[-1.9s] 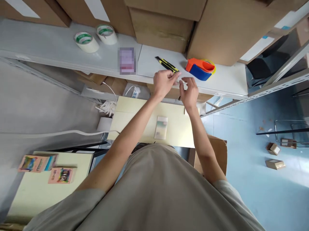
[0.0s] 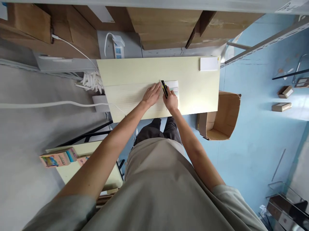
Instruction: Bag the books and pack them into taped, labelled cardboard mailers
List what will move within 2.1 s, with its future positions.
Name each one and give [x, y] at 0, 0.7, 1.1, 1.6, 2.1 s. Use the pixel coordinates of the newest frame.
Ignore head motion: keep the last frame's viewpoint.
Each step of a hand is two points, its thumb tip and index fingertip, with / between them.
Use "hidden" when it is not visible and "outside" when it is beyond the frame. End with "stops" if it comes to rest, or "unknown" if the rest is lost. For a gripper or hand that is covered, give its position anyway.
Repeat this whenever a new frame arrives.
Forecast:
yellow and black utility knife: [165, 90] [165, 94] [167, 111] [176, 111] outside
left hand: [160, 95]/[163, 85] [162, 95]/[163, 85] [165, 96]/[164, 85] [164, 103]/[163, 91] [193, 20]/[199, 22]
right hand: [165, 94]/[168, 86] [166, 98]/[167, 90] [170, 116]/[168, 111] [176, 116]/[178, 107] [206, 12]/outside

